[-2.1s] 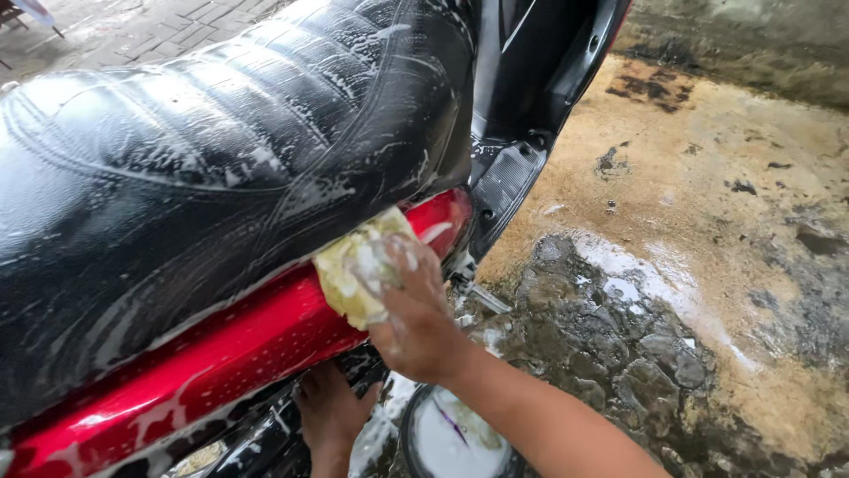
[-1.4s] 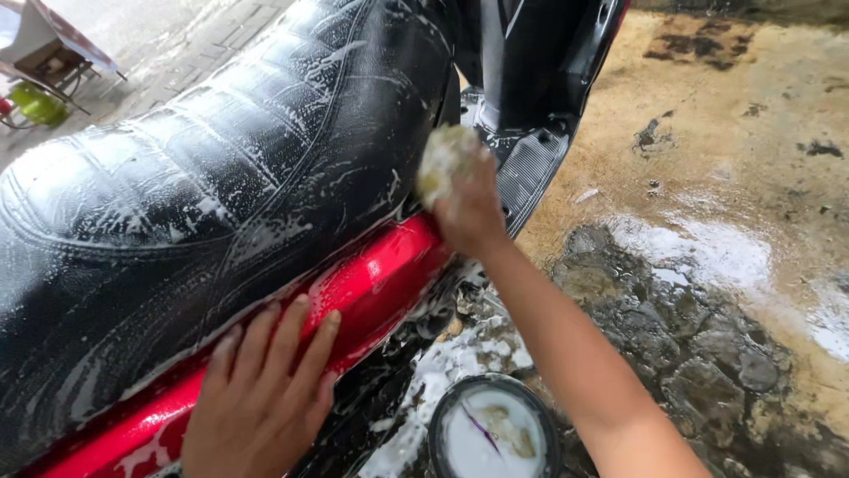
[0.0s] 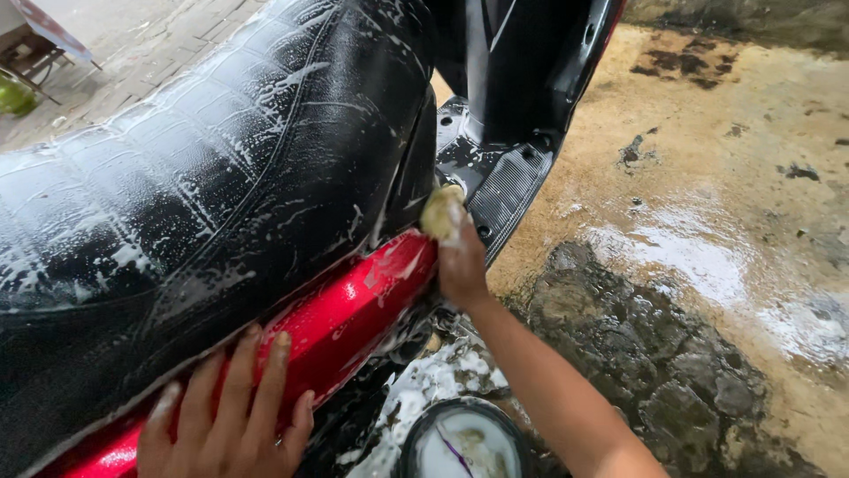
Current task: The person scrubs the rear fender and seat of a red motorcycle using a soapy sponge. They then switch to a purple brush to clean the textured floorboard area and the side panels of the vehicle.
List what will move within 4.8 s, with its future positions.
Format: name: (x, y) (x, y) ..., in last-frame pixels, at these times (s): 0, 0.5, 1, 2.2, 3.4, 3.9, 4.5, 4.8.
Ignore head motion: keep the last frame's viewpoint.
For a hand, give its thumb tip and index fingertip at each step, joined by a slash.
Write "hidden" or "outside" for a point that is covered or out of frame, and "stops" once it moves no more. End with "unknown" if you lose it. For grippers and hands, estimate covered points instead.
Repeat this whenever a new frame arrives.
yellow soapy sponge: (442, 212) (452, 189) (465, 231) (306, 312) (227, 351) (232, 390) (364, 268) (273, 357)
left hand: (305, 387)/(278, 331) (303, 396)/(279, 336) (302, 382)/(282, 328) (164, 470)/(134, 412) (185, 474)/(142, 400) (169, 456)/(139, 413) (219, 430)/(145, 409) (241, 422)/(143, 410)
right hand: (450, 226)/(438, 209) (445, 201)/(453, 175) (464, 237)/(449, 237) (281, 344)/(282, 300) (214, 433)/(223, 371) (254, 427)/(252, 371) (360, 287)/(358, 260) (290, 390)/(288, 351)

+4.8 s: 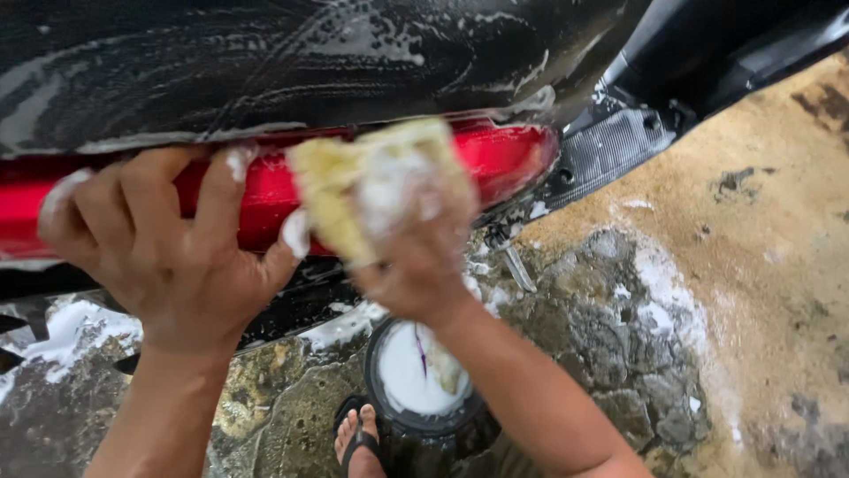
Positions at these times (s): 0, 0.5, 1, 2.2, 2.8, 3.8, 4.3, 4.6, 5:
yellow soapy sponge: (371, 186) (433, 173) (464, 164) (513, 146) (472, 168) (511, 213) (520, 247) (502, 261) (521, 277)
left hand: (322, 232)/(218, 166) (309, 220)/(224, 167) (314, 222)/(230, 169) (348, 213)/(312, 135) (403, 210)/(368, 143) (405, 208)/(361, 144) (400, 203)/(362, 141) (396, 205)/(357, 142) (387, 206)/(360, 141)
right hand: (363, 228)/(401, 187) (410, 208)/(449, 160) (448, 192)/(473, 148) (485, 178)/(533, 137) (455, 190)/(491, 140) (479, 235)/(510, 205) (515, 269)/(529, 241) (523, 294)/(498, 262) (517, 309)/(509, 281)

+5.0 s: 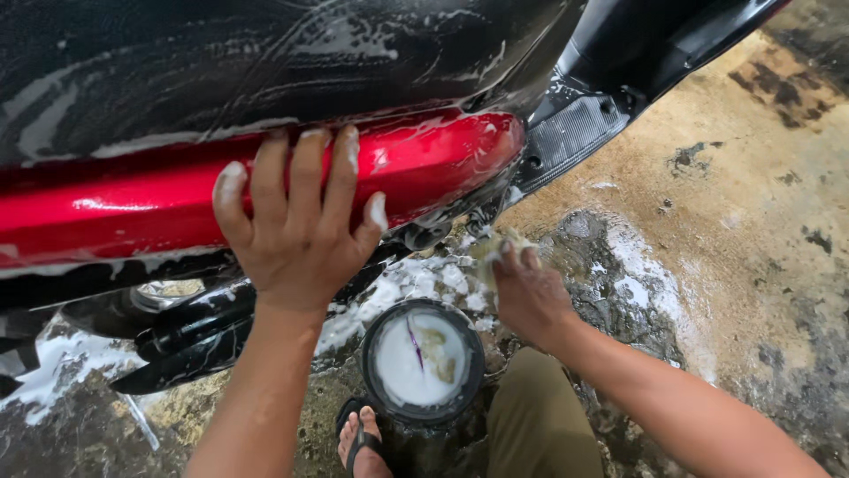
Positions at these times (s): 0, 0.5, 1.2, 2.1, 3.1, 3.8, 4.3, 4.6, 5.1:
yellow soapy sponge: (501, 258) (512, 185) (422, 250) (428, 255) (413, 274) (384, 276) (359, 278) (321, 281) (313, 287)
left hand: (375, 190)/(344, 134) (400, 284)/(408, 244) (390, 263)/(390, 237) (376, 256)/(371, 263) (378, 275)/(375, 269) (336, 302)/(317, 270) (347, 305)/(307, 271) (331, 302)/(300, 264) (303, 318)/(267, 278)
right hand: (501, 287)/(491, 263) (488, 221)/(507, 191) (413, 267)/(411, 243) (422, 273)/(425, 251) (424, 257)/(429, 247) (395, 275)/(407, 255) (366, 286)/(365, 266) (329, 300)/(318, 271) (334, 304)/(324, 283)

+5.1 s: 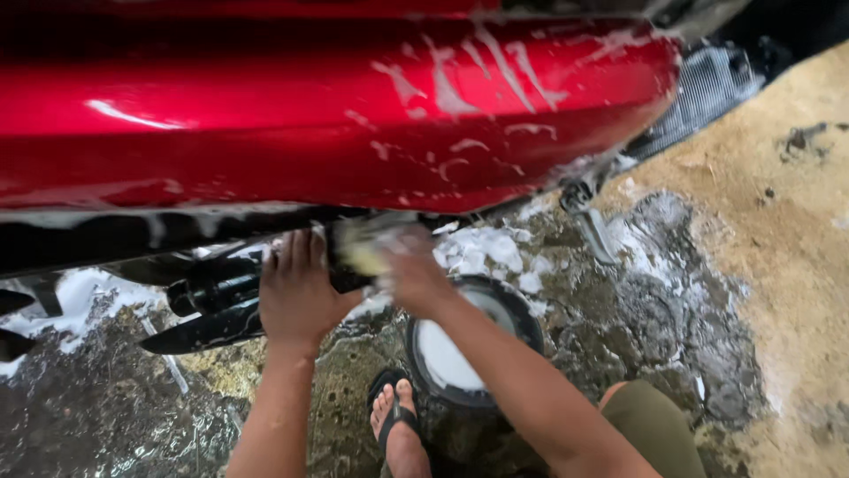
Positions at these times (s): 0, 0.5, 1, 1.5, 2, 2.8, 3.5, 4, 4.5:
yellow soapy sponge: (363, 248) (344, 233) (357, 230) (369, 228) (232, 245) (465, 205) (525, 246) (460, 256) (408, 268)
left hand: (355, 284)/(318, 234) (368, 280)/(312, 239) (368, 279)/(308, 233) (345, 295)/(299, 233) (241, 299)/(179, 243) (322, 266)/(285, 238) (337, 259)/(301, 243) (337, 258)/(309, 245) (356, 262)/(326, 239)
right hand: (385, 270)/(376, 245) (354, 234)/(369, 231) (409, 216)/(420, 216) (374, 235)/(386, 229) (229, 257)/(245, 243) (468, 210)/(467, 190) (526, 248)/(524, 239) (476, 258)/(480, 235) (404, 278)/(415, 257)

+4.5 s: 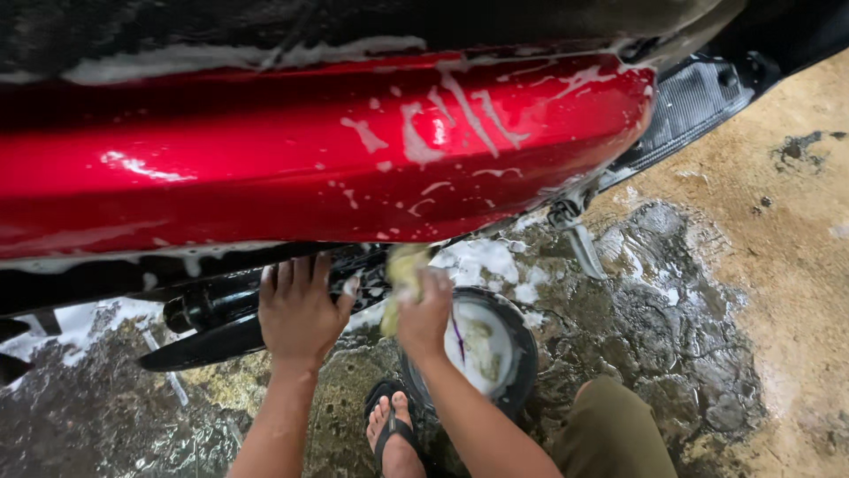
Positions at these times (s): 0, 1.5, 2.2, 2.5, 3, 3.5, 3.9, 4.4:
yellow soapy sponge: (405, 279) (347, 263) (175, 299) (223, 294) (330, 256) (256, 283) hidden hidden
left hand: (351, 276)/(322, 254) (233, 304)/(204, 278) (186, 338)/(120, 298) (188, 329)/(136, 284) (237, 300)/(199, 275) (251, 302)/(209, 269) (243, 302)/(200, 268) (252, 300)/(215, 265)
right hand: (401, 288)/(412, 267) (354, 285)/(358, 272) (184, 334)/(196, 339) (280, 299)/(253, 312) (370, 254)/(372, 268) (277, 276)/(295, 276) (377, 212)/(366, 193) (420, 216)/(421, 221)

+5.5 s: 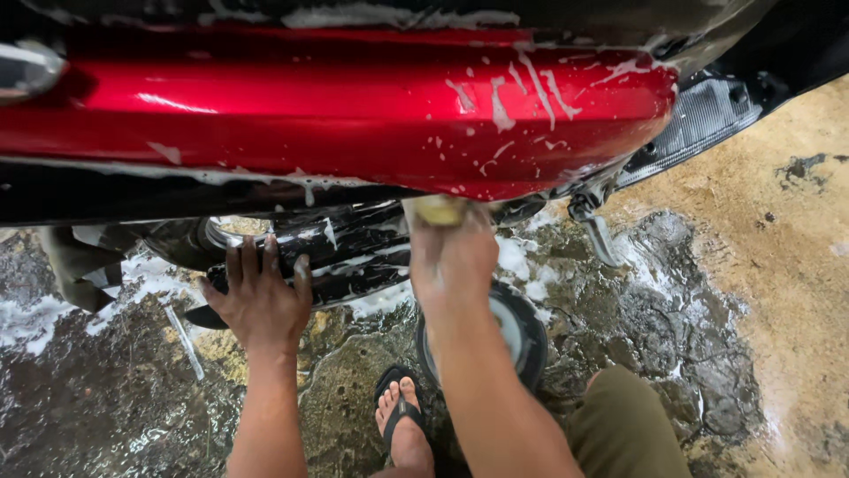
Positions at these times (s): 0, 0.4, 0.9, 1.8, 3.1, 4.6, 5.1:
yellow soapy sponge: (440, 210) (332, 233) (542, 156) (582, 130) (581, 222) (808, 190) (741, 160)
black bucket of soapy water: (494, 340) (494, 340) (494, 340) (494, 340) (494, 340) (627, 295) (635, 271)
left hand: (304, 258)/(271, 238) (295, 262)/(273, 244) (331, 301)/(306, 196) (516, 142)/(470, 48) (528, 298)/(549, 261) (662, 243)/(657, 244) (592, 246)/(583, 252)
right hand: (469, 201)/(466, 178) (418, 230)/(422, 198) (492, 223)/(559, 163) (610, 162)/(608, 119) (579, 263)/(599, 221) (818, 208)/(805, 182) (755, 175)/(735, 156)

